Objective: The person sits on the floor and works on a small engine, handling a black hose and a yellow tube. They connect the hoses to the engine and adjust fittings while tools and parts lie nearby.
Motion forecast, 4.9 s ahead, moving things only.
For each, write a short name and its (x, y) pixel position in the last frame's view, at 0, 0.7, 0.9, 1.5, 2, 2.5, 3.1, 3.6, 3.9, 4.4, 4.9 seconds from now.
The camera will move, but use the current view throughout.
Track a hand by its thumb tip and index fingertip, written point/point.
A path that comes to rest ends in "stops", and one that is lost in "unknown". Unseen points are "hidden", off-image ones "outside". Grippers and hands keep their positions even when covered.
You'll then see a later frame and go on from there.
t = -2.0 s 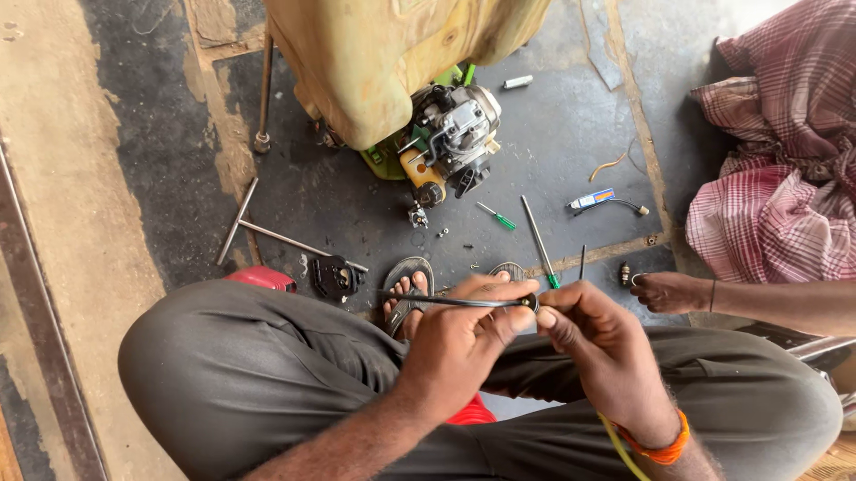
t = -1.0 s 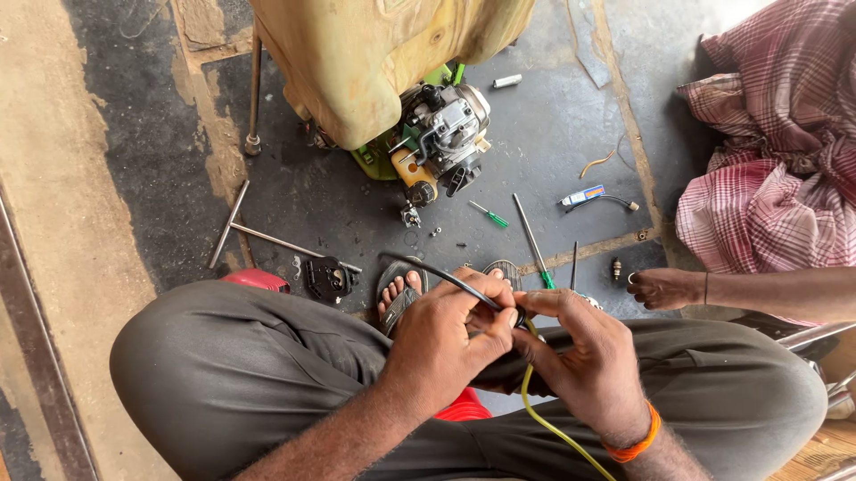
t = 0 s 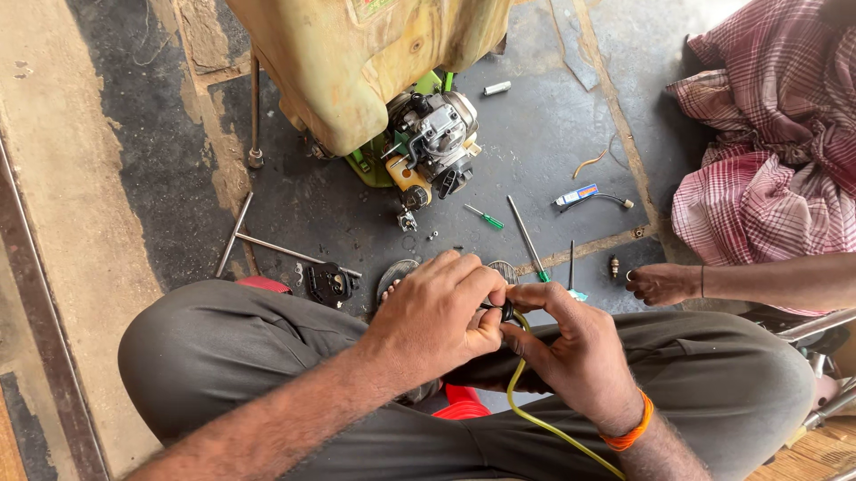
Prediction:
black hose: (503, 309) (469, 304) (462, 306) (441, 317) (431, 327) (418, 311) (489, 248) (462, 247) (453, 235) (445, 233) (441, 237)
yellow tube: (524, 416) (456, 267) (423, 245) (372, 234) (357, 238) (366, 234) (489, 248) (478, 241) (469, 210) (455, 214) (438, 219)
left hand: (491, 311)/(489, 296) (396, 233)/(385, 225) (330, 186)/(320, 182) (231, 162)/(222, 160) (201, 162)/(195, 157) (245, 167)/(232, 157) (495, 280)/(489, 297) (484, 273)/(490, 282) (485, 266)/(486, 272) (493, 273)/(506, 267) (488, 272)/(503, 270)
right hand: (506, 333)/(516, 295) (506, 334)/(523, 305) (516, 332)/(526, 307) (513, 328)/(514, 320) (519, 333)/(518, 330) (519, 326)/(518, 327) (525, 285)/(517, 296) (527, 286)/(500, 281) (508, 300)/(494, 295) (506, 289)/(508, 277) (502, 290)/(504, 277)

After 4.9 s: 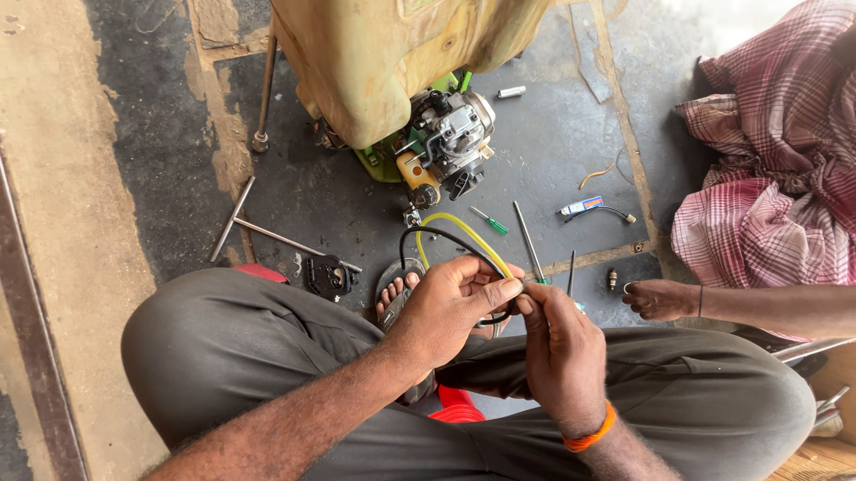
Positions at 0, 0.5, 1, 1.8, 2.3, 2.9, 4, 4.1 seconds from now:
black hose: (459, 242) (477, 272) (473, 270) (496, 238) (574, 279) (558, 285) (279, 204) (301, 199)
yellow tube: (457, 223) (438, 203) (431, 205) (510, 225) (609, 269) (622, 251) (316, 179) (313, 183)
left hand: (506, 282)/(519, 281) (460, 230)/(474, 238) (457, 225)/(465, 228) (496, 265)/(514, 280) (498, 307)/(510, 322) (513, 308)/(517, 323) (368, 205)/(368, 206) (372, 211)/(372, 210)
right hand: (518, 301)/(521, 288) (493, 317)/(471, 321) (494, 308)/(468, 337) (537, 282)/(499, 273) (638, 253)/(616, 251) (585, 273)/(568, 266) (430, 204)/(413, 206) (429, 196)/(418, 198)

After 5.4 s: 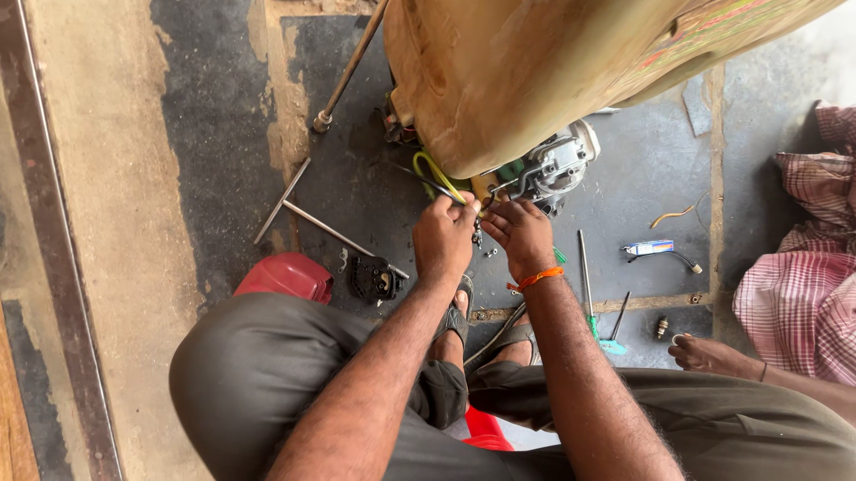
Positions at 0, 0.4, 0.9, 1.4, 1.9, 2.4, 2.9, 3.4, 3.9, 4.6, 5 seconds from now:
black hose: (431, 184) (469, 185) (461, 180) hidden hidden hidden hidden hidden hidden hidden hidden
left hand: (478, 204)/(471, 203) (483, 185)/(473, 190) (486, 187)/(473, 186) (499, 193)/(484, 196) (505, 190)/(488, 182) (494, 192)/(483, 183) (491, 181)/(486, 178) (493, 180)/(454, 171) (487, 187)/(470, 189) (503, 195)/(488, 169) (489, 196)/(493, 179)
right hand: (507, 197)/(499, 192) (525, 218)/(515, 217) (527, 217)/(518, 217) (524, 215)/(517, 215) (519, 211)/(515, 209) (509, 219)/(510, 214) (502, 227)/(497, 194) (498, 225)/(500, 188) (495, 240)/(495, 198) (509, 227)/(507, 200) (507, 228)/(507, 199)

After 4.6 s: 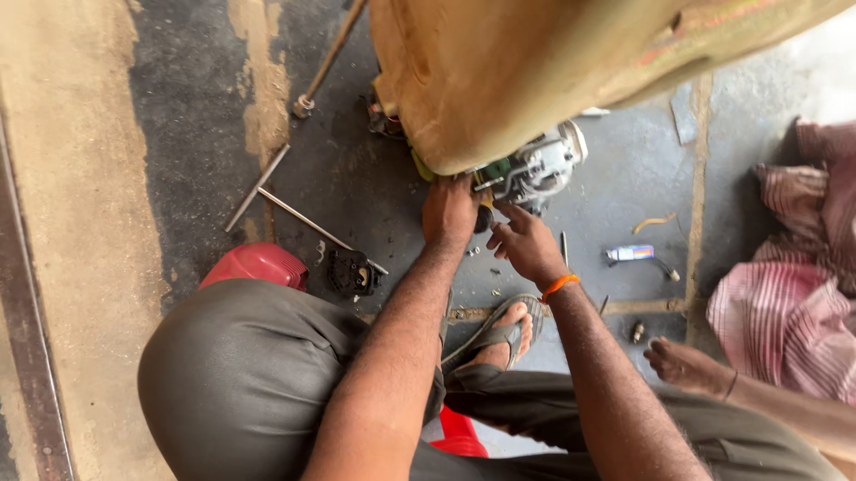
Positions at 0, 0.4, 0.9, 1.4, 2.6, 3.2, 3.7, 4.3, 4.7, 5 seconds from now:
left hand: (487, 191)/(473, 164) (473, 192)/(478, 175) (481, 181)/(487, 170) (487, 166)/(475, 165) (482, 164)/(464, 158) (480, 164)/(464, 159) (484, 162)/(464, 168) (481, 160)/(465, 162) (482, 161)/(470, 152) (485, 166)/(469, 168)
right hand: (491, 225)/(491, 197) (490, 225)/(491, 196) (486, 231)/(481, 188) (482, 237)/(478, 192) (487, 208)/(507, 211) (468, 176)/(465, 193) (469, 176)/(468, 187) (472, 178)/(482, 210) (482, 174)/(469, 189) (485, 180)/(470, 195)

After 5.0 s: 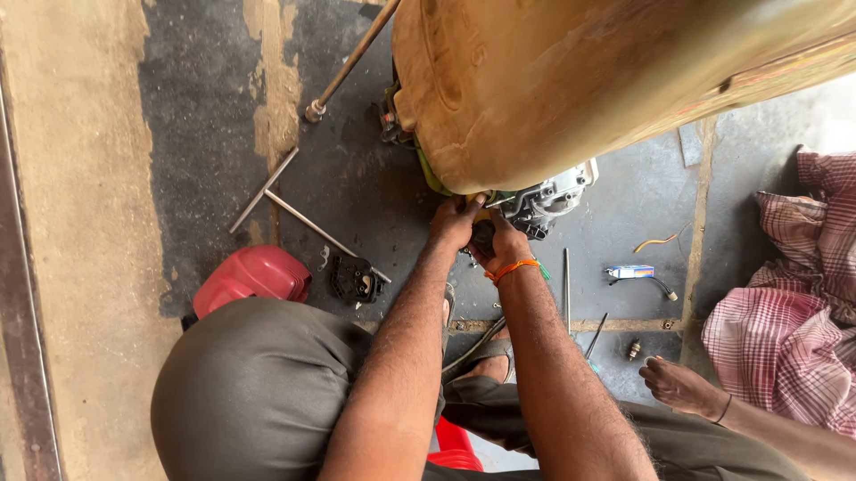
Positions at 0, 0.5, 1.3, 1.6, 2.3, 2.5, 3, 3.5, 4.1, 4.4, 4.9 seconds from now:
black hose: hidden hidden hidden hidden hidden hidden hidden (449, 238) (557, 213) stops
yellow tube: hidden hidden hidden hidden hidden hidden hidden (373, 214) (581, 199) stops
left hand: (495, 179)/(478, 179) (498, 183)/(487, 182) (498, 181)/(490, 179) (494, 180)/(481, 182) (490, 176)/(472, 174) (485, 176)/(461, 166) (498, 186)/(491, 189) (410, 222)/(418, 223) (487, 278)/(440, 258) (486, 243)/(462, 212) (468, 221)/(464, 218)
right hand: (493, 192)/(477, 205) (479, 190)/(473, 210) (494, 189)/(480, 199) (489, 186)/(471, 196) (490, 182)/(473, 200) (490, 198)/(483, 213) (642, 373)/(642, 316) (631, 384)/(656, 328) (589, 405)/(610, 333) (577, 399)/(596, 330) (561, 396)/(577, 322)

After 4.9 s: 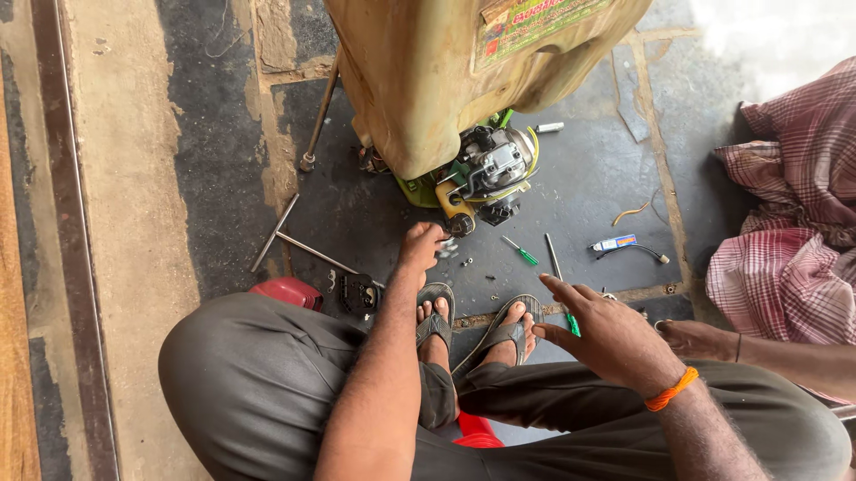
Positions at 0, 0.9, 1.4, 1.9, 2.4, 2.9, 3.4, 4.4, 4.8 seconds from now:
small metal carburetor: (445, 246) (432, 225) (425, 200) (436, 203) (434, 202) (439, 200) (440, 204) (460, 189) (459, 190)
left hand: (444, 221)/(443, 222) (427, 209)/(439, 198) (421, 171)/(423, 172) (429, 176)/(432, 174) (427, 175)/(429, 171) (432, 172)/(435, 175) (434, 175)/(434, 178) (451, 161)/(447, 160) (451, 174)/(450, 181)

